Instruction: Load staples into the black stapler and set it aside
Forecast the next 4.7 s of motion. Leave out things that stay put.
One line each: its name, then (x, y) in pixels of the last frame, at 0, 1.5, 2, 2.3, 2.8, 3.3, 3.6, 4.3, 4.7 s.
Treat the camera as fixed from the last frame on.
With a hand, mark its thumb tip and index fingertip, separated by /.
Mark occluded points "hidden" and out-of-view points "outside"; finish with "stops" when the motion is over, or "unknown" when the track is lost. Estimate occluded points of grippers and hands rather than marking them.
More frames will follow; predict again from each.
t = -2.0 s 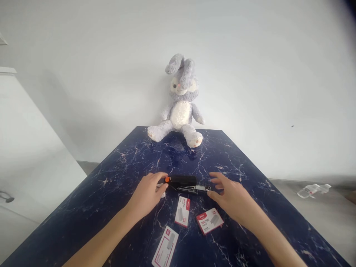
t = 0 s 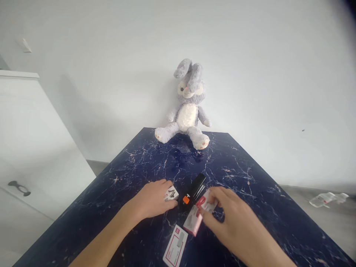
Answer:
white and red staple box: (206, 202) (173, 183) (175, 194) (176, 196) (178, 198) (178, 203) stops
white and red staple box: (193, 220) hidden hidden hidden hidden hidden hidden (178, 215) (177, 216)
small square white box with black picture: (171, 194) (163, 186) hidden hidden hidden hidden hidden (177, 181) (179, 182)
left hand: (176, 201)/(172, 194) (164, 172)/(165, 167) (163, 199)/(178, 179) (167, 197)/(178, 172) (177, 218)/(184, 176) (178, 230)/(184, 178) (179, 222)/(184, 177) (171, 188)/(181, 177) (169, 217)/(176, 172)
right hand: (205, 208)/(209, 208) (174, 191)/(177, 185) (191, 187)/(193, 174) (195, 186)/(201, 169) (194, 192)/(193, 173) (192, 195)/(189, 176) stops

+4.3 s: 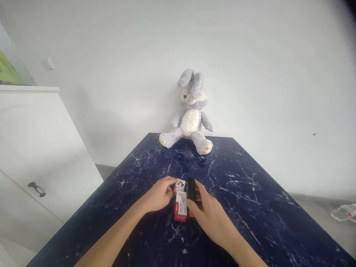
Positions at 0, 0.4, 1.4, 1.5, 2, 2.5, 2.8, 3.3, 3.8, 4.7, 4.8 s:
black stapler with orange tip: (191, 194) (191, 194) (247, 173) (262, 174) (274, 176) (275, 180) (275, 180) (275, 180) (275, 180) (273, 176) (273, 178)
white and red staple box: (181, 204) (180, 205) (241, 179) (255, 179) (267, 179) (271, 181) stops
white and red staple box: (180, 218) (180, 219) hidden hidden hidden (265, 187) (265, 187) (265, 187) (265, 187) hidden hidden
small square white box with black picture: (180, 185) (181, 186) hidden hidden (256, 170) stops
left hand: (174, 191)/(183, 181) (172, 220)/(179, 176) (247, 198)/(235, 164) (261, 198)/(248, 164) (269, 194)/(255, 169) (195, 180)/(198, 176) (187, 186)/(188, 180) (187, 187)/(188, 179) (188, 187)/(189, 179) (173, 178)/(175, 171) (167, 175)/(170, 169)
right hand: (191, 198)/(191, 181) (192, 198)/(190, 182) (248, 177)/(250, 172) (261, 176)/(263, 173) (279, 175)/(288, 171) (205, 191)/(204, 177) (203, 193)/(202, 181) (204, 193)/(203, 180) (205, 193)/(203, 180) (278, 172)/(287, 172) (282, 174)/(278, 174)

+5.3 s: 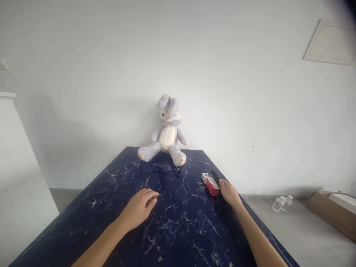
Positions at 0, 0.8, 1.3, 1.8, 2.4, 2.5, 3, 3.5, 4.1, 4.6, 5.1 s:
black stapler with orange tip: (216, 179) (156, 187) (146, 185) (119, 187) (118, 185) (118, 185) (118, 185) (119, 189) (136, 191) stops
white and red staple box: (212, 185) (138, 190) (128, 185) (108, 185) (114, 174) (131, 186) (143, 191) (101, 183) hidden hidden (106, 184)
small square white box with black picture: (206, 177) (144, 181) (141, 180) (121, 178) stops
left hand: (156, 200)/(161, 196) (143, 193)/(140, 180) (127, 192)/(129, 177) (108, 192)/(114, 180) (117, 182)/(118, 173) (129, 189)/(134, 177) (139, 194)/(144, 186) (101, 181)/(104, 181) (119, 185)/(124, 183) (124, 188)/(128, 189) (114, 185)/(114, 185)
right hand: (220, 180)/(217, 184) (162, 179)/(165, 181) (146, 178)/(150, 176) (121, 181)/(125, 180) (144, 191)/(143, 188) (145, 188)/(146, 181) (148, 187)/(147, 182) (132, 188)/(130, 173) (143, 194)/(143, 186) (147, 193)/(145, 189) (153, 194)/(149, 193)

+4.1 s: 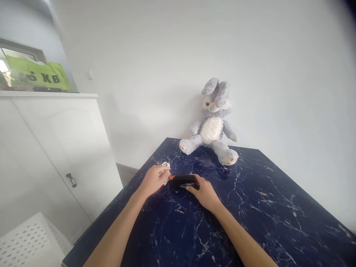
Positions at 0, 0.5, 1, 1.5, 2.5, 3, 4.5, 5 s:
white and red staple box: hidden hidden (156, 168) (177, 170) (207, 200) (203, 194) hidden (192, 265)
white staple box with red border: (156, 177) (156, 177) (156, 177) (156, 177) (156, 177) (156, 177) (157, 176) (160, 193)
left hand: (167, 171)/(169, 170) (170, 175)/(173, 176) (161, 170)/(161, 170) (175, 173)/(178, 164) (206, 200)/(208, 191) (204, 201)/(206, 187) (159, 179)/(162, 170) (165, 168)/(164, 161)
right hand: (189, 186)/(188, 177) (193, 186)/(191, 181) (201, 189)/(196, 187) (207, 179)/(205, 178) (220, 190)/(217, 190) (214, 193)/(212, 188) (192, 191)/(191, 187) (192, 191)/(192, 190)

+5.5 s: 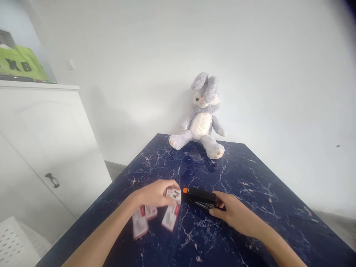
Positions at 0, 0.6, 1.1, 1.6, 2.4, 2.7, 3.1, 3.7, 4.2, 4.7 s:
black stapler with orange tip: (200, 199) (207, 198) (207, 198) (204, 198) (197, 194) (198, 194) (198, 194) (207, 188) stops
white and red staple box: (140, 222) (140, 222) (140, 222) (140, 222) (140, 222) (174, 259) (202, 252) (231, 196) (223, 201) (211, 198)
white and red staple box: (171, 216) (181, 258) (209, 245) outside stops
white staple box with red border: (151, 211) (148, 226) (189, 231) (190, 230) (193, 248) (197, 250) (204, 254) stops
small square white box with black picture: (174, 195) (232, 264) stops
left hand: (175, 200)/(180, 190) (148, 195)/(144, 191) (187, 229)/(188, 213) (190, 199)/(197, 187) (185, 194)/(192, 183) (186, 194)/(192, 183) (188, 195)/(194, 181) (216, 219)/(221, 211) (208, 204)/(211, 197) (193, 191)/(197, 191)
right hand: (212, 206)/(210, 204) (207, 235)/(194, 217) outside/(201, 242) (215, 247)/(195, 229) (192, 263)/(185, 232) outside/(162, 262) outside/(186, 224) (217, 196)/(218, 186) (214, 198)/(211, 186) (221, 194)/(215, 195)

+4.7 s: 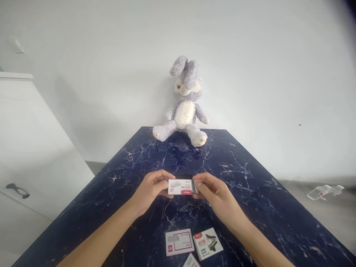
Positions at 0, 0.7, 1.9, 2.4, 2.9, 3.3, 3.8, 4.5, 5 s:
left hand: (173, 181)/(176, 181) (172, 179)/(177, 178) (179, 183)/(182, 184) (179, 183)/(181, 185) (180, 184)/(182, 185) (178, 183)/(183, 185) (176, 181)/(182, 186) (181, 189)/(181, 172) (185, 192)/(182, 186)
right hand: (198, 180)/(193, 182) (194, 187)/(192, 194) (202, 185)/(200, 190) (202, 181)/(199, 189) (202, 183)/(200, 189) (201, 190)/(198, 195) (197, 188)/(196, 195) (189, 188)/(186, 194) (198, 179)/(196, 185)

